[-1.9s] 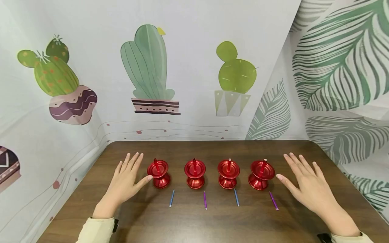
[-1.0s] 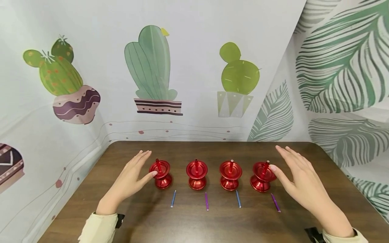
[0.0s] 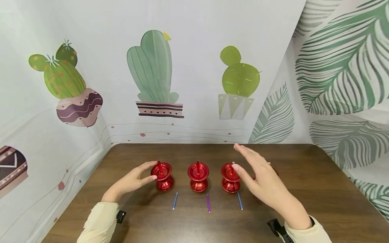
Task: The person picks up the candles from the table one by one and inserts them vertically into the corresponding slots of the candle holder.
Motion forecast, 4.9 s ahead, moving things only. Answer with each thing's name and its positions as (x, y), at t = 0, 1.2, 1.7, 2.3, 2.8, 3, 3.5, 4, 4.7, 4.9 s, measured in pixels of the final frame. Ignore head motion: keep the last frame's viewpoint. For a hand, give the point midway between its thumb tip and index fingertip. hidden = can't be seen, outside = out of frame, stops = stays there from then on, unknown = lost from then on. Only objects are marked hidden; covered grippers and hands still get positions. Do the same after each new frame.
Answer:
blue candle: (175, 200) (175, 200) hidden hidden hidden (169, 196) (165, 187) (161, 168) (160, 153) (159, 153)
right hand: (236, 158) (171, 188) (171, 199) (175, 201) (176, 198) (176, 197) (170, 190) (163, 173) (160, 156) (160, 156)

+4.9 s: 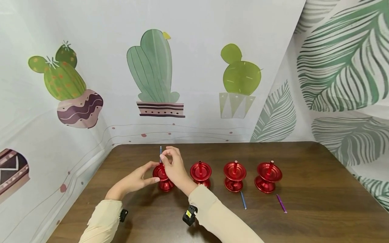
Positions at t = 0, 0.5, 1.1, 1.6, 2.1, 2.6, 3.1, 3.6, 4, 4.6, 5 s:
left hand: (161, 173) (160, 173) (161, 174) (161, 173) (161, 173) (160, 173) (156, 169) (157, 161) (173, 162) (194, 167) (200, 170)
right hand: (161, 156) (161, 161) (159, 159) (159, 158) (160, 160) (159, 162) (161, 166) (170, 163) (191, 158) (212, 171) (211, 180)

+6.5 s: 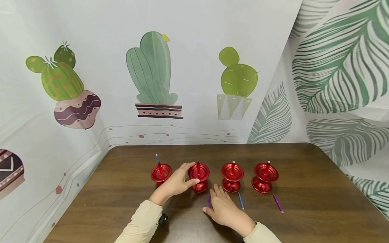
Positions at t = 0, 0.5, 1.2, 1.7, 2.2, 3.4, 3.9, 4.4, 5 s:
purple candle: (209, 202) (208, 203) (205, 198) (203, 181) (200, 161) stops
right hand: (207, 201) (212, 205) (210, 202) (208, 187) (203, 167) (199, 162) (197, 161) (199, 166) (211, 171)

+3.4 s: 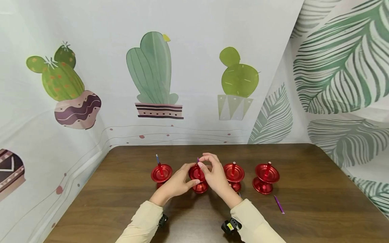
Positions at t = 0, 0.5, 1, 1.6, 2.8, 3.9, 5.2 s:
blue candle: (242, 202) (242, 202) (242, 202) (242, 202) (242, 202) (242, 199) (242, 187)
left hand: (198, 173) (198, 173) (197, 173) (199, 167) (233, 171) stops
right hand: (199, 163) (197, 162) (199, 166) (211, 172) (242, 187) (244, 204) (246, 192)

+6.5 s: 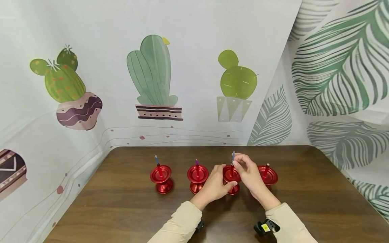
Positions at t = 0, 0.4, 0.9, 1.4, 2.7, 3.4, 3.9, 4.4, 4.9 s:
left hand: (232, 175) (232, 175) (232, 175) (232, 174) (265, 175) stops
right hand: (234, 163) (234, 162) (234, 161) (236, 160) (288, 173) (279, 185) (277, 199) (279, 207) (283, 207)

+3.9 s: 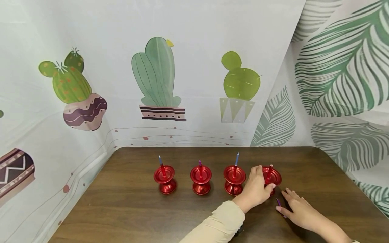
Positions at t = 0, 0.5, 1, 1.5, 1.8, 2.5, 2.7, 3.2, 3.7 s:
purple candle: (280, 205) (279, 204) (280, 207) (286, 195) (282, 182) (272, 158) stops
right hand: (280, 200) (283, 208) (287, 209) (292, 199) (287, 185) (272, 159) stops

